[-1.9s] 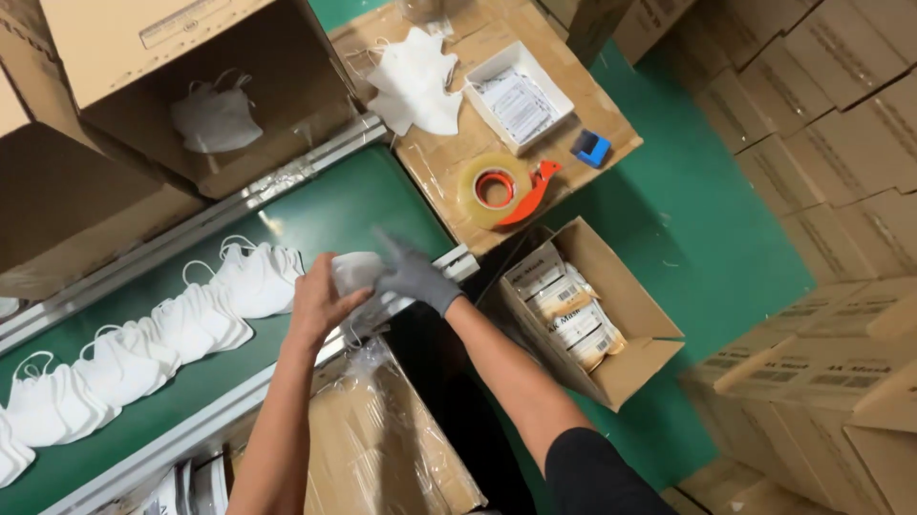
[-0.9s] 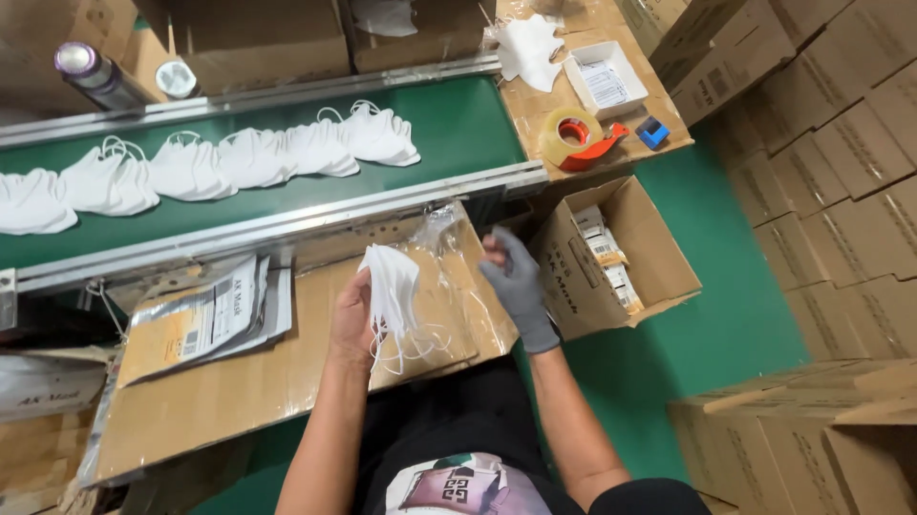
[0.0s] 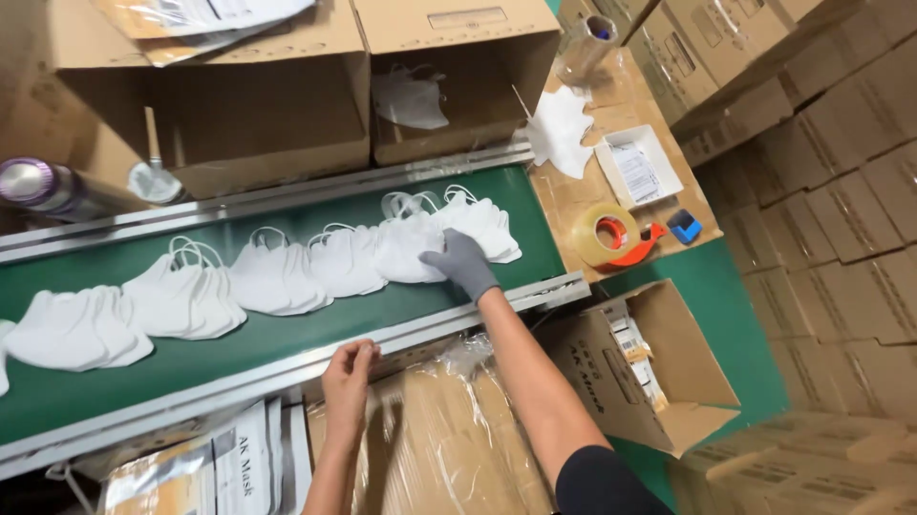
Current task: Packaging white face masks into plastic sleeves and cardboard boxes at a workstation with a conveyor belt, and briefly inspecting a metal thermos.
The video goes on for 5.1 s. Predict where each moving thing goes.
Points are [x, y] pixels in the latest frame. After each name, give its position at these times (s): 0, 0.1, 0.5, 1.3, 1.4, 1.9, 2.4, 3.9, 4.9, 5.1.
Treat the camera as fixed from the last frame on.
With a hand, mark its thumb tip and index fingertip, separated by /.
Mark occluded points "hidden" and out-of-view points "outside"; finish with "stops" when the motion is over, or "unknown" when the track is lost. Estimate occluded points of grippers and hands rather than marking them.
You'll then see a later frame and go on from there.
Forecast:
stack of white face masks: [411, 249] [408, 242] [407, 235] [337, 267] [344, 274] [362, 295] [395, 313] [325, 448] hidden hidden
AK Mask plastic sleeve: [193, 475] [193, 475] [193, 475] [193, 475] [193, 475] [193, 475] [193, 475] [260, 508] [352, 413] [370, 510]
left hand: [359, 348]/[365, 345] [338, 322]/[338, 317] [378, 285]/[359, 264] [377, 292]/[354, 270] [358, 301]/[344, 282] [359, 309]/[345, 295] [405, 347]/[370, 313] [320, 468]/[315, 471] [380, 502]/[377, 489] outside/[375, 502]
right hand: [429, 244]/[447, 227] [468, 215]/[495, 204] [412, 238]/[424, 227] [381, 305]/[382, 247] [413, 282]/[417, 226] [375, 320]/[371, 279] [402, 333]/[396, 298] [324, 458]/[335, 413] [363, 435]/[351, 407] [369, 484]/[350, 466]

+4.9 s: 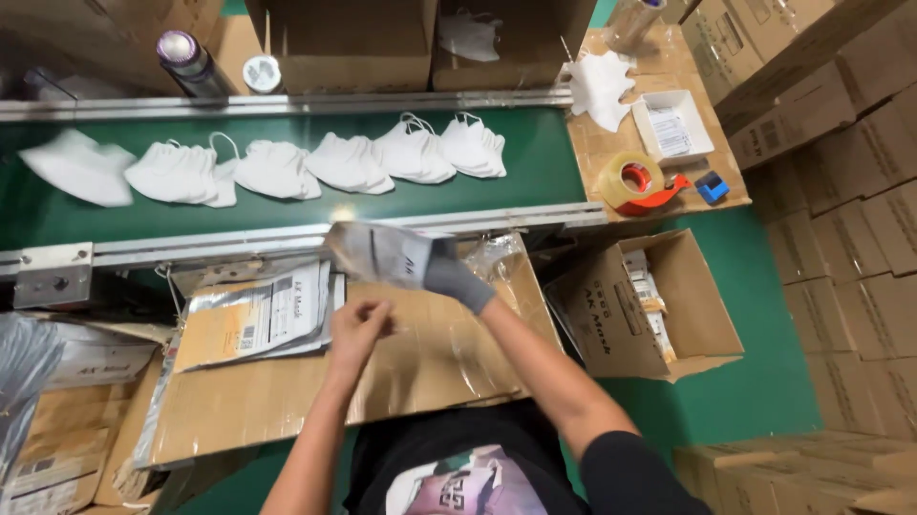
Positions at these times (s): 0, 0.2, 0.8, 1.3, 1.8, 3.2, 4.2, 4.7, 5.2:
stack of white face masks: [473, 149] [473, 149] [473, 149] [473, 149] [424, 135] [372, 178] [448, 77] [352, 242] [360, 236]
AK Mask plastic sleeve: [380, 255] [382, 283] [387, 270] [437, 287] stops
left hand: [388, 304]/[387, 305] [387, 262]/[388, 252] [371, 220]/[361, 230] [338, 217]/[331, 213] [380, 180]/[361, 165] [378, 200]/[362, 156] [298, 271]/[293, 280] [288, 308]/[287, 309] [311, 292]/[301, 300]
right hand: [385, 271]/[380, 248] [384, 275]/[373, 258] [374, 242]/[380, 247] [494, 157]/[513, 168] [401, 140]/[412, 140] [378, 177]/[378, 154] [363, 194]/[368, 163] [353, 236]/[356, 220] [363, 234]/[362, 226]

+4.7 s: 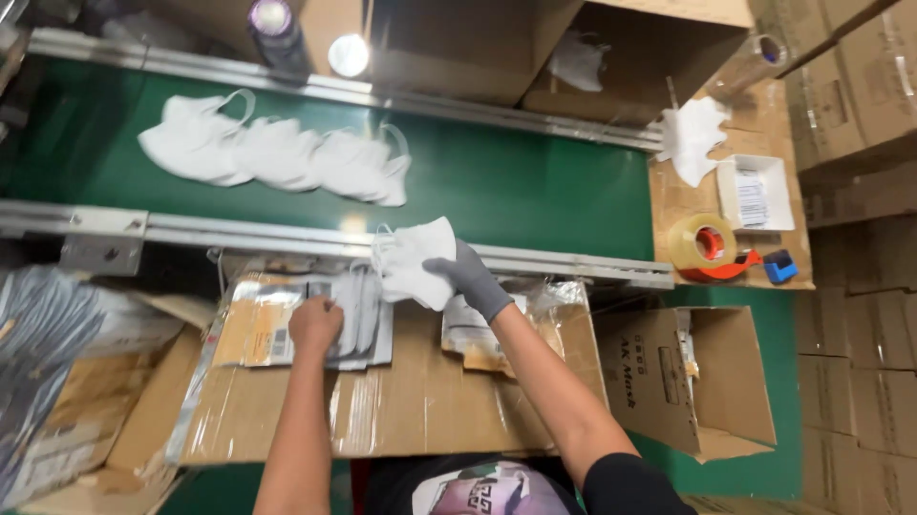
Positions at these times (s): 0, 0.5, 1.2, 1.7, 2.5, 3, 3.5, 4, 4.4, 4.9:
stack of white face masks: [417, 262] [428, 261] [441, 268] [387, 295] hidden hidden hidden hidden hidden hidden
stack of white face masks: [361, 167] [361, 167] [361, 167] [361, 167] [361, 167] [361, 167] [361, 167] [473, 164] [500, 136] [467, 136]
AK Mask plastic sleeve: [284, 322] [290, 317] [289, 316] [343, 280] [426, 241] [445, 334] [455, 363] [478, 370] stops
left hand: [331, 307]/[328, 306] [359, 298]/[347, 304] [342, 300]/[334, 299] [367, 306]/[342, 292] [430, 307]/[479, 293] [443, 301]/[438, 294] [417, 306]/[405, 301] [441, 170]/[415, 159] [481, 164]/[465, 147] [439, 154]/[427, 129]
right hand: [424, 262]/[426, 239] [437, 264]/[433, 249] [452, 271]/[452, 251] [397, 293]/[394, 288] [444, 278]/[451, 252] [475, 333]/[491, 297] [514, 335]/[523, 328] [471, 160]/[484, 160] [505, 144]/[503, 140] [472, 141]/[473, 132]

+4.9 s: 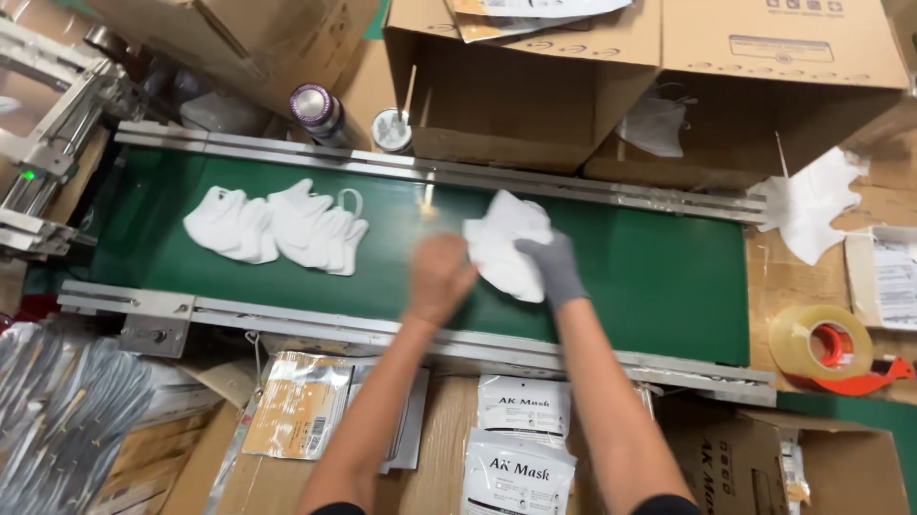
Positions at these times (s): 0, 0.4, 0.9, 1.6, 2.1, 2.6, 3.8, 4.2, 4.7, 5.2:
stack of white face masks: [509, 246] [428, 226] [398, 288] [388, 321] [508, 260] [414, 413] [387, 447] [388, 463] outside hidden
AK Mask plastic sleeve: [315, 411] [315, 411] [315, 411] [315, 411] [322, 415] [319, 417] [317, 427] [348, 427] [383, 427] [481, 457]
left hand: [477, 267]/[463, 244] [436, 256]/[424, 235] [397, 295]/[387, 274] [394, 340]/[360, 263] [364, 428]/[361, 425] [367, 409]/[361, 408] [359, 424]/[355, 424] [363, 441]/[362, 442] [404, 468]/[380, 425] [455, 514]/[444, 485]
right hand: [518, 243]/[520, 229] [451, 247]/[451, 223] [443, 277]/[458, 231] [420, 321]/[415, 275] [431, 320]/[445, 271] [439, 389]/[436, 366] [410, 412]/[408, 390] [413, 420]/[424, 389] [436, 496]/[427, 452] [478, 459]/[473, 441]

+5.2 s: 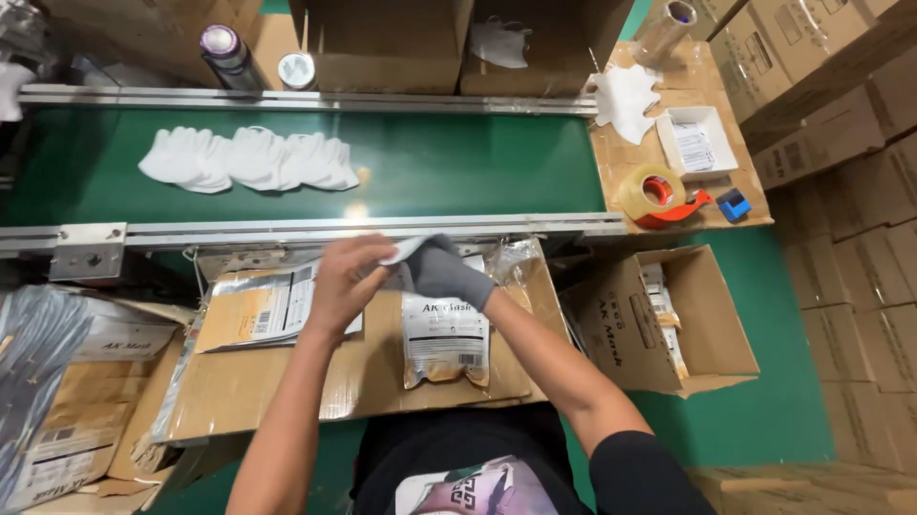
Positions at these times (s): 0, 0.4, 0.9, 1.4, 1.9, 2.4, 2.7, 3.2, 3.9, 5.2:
stack of white face masks: [321, 162] [321, 162] [321, 162] [321, 162] [305, 133] [323, 108] [321, 91] [260, 86] [283, 156] [319, 256]
AK Mask plastic sleeve: [404, 257] [400, 288] [462, 240] [448, 277] [443, 288] stops
AK Mask plastic sleeve: [262, 309] [262, 309] [262, 309] [262, 309] [262, 309] [262, 309] [262, 309] [262, 309] [262, 309] [292, 285]
left hand: [385, 265]/[374, 248] [379, 256]/[373, 259] [395, 289]/[368, 273] [409, 324]/[382, 300] [223, 164]/[206, 155] [260, 175]/[241, 170] [359, 174]/[343, 155] [317, 165]/[292, 134] [303, 195]/[246, 165] [296, 283]/[293, 284]
right hand: [405, 274]/[400, 267] [383, 267]/[403, 276] [481, 279]/[482, 249] [469, 260]/[478, 251] [314, 146]/[358, 160] [358, 147]/[362, 138] [349, 135]/[354, 121] [299, 153]/[306, 127] [335, 206]/[330, 176] [346, 269]/[346, 259]

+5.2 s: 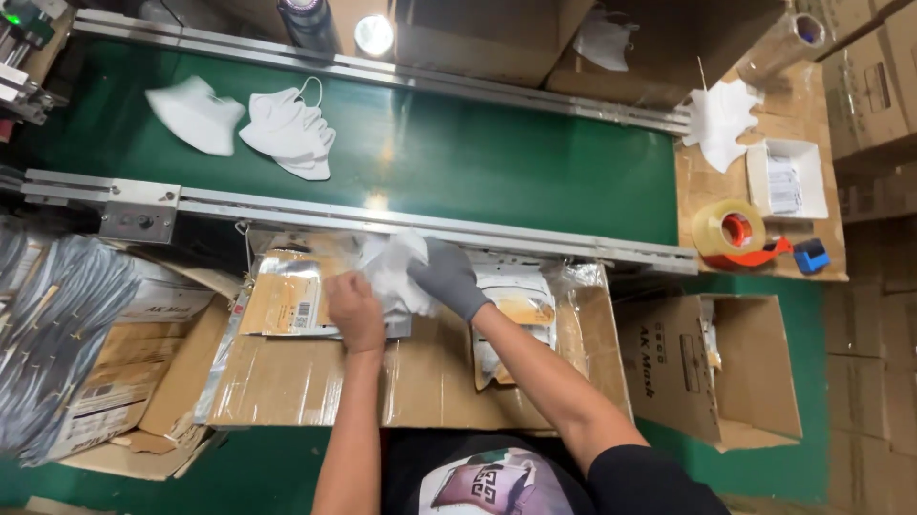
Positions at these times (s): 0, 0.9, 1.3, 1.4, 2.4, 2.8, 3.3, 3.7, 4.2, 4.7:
stack of white face masks: [291, 133] [291, 133] [291, 133] [291, 133] [291, 133] [291, 133] [291, 133] [411, 64] [384, 42] [410, 72]
AK Mask plastic sleeve: [348, 275] [430, 273] [427, 312] [428, 310] [524, 328] [516, 323] [516, 323] [516, 323] [516, 323] hidden
AK Mask plastic sleeve: hidden [352, 365] [352, 365] [352, 365] [352, 365] [374, 260] [319, 214] stops
left hand: [355, 278]/[351, 278] [449, 290]/[421, 272] [413, 275]/[411, 278] [414, 276]/[413, 278] [466, 349]/[463, 318] [412, 314]/[391, 286] [432, 186]/[408, 158] [434, 148]/[426, 139] [406, 122]/[402, 112] [239, 101]/[222, 97]
right hand: [408, 269]/[407, 256] [450, 286]/[448, 264] [442, 295]/[445, 287] [444, 297]/[444, 287] [544, 322]/[563, 299] [448, 274]/[449, 255] [451, 177]/[449, 176] [420, 124]/[423, 121] [405, 109]/[407, 104] [436, 117]/[435, 107]

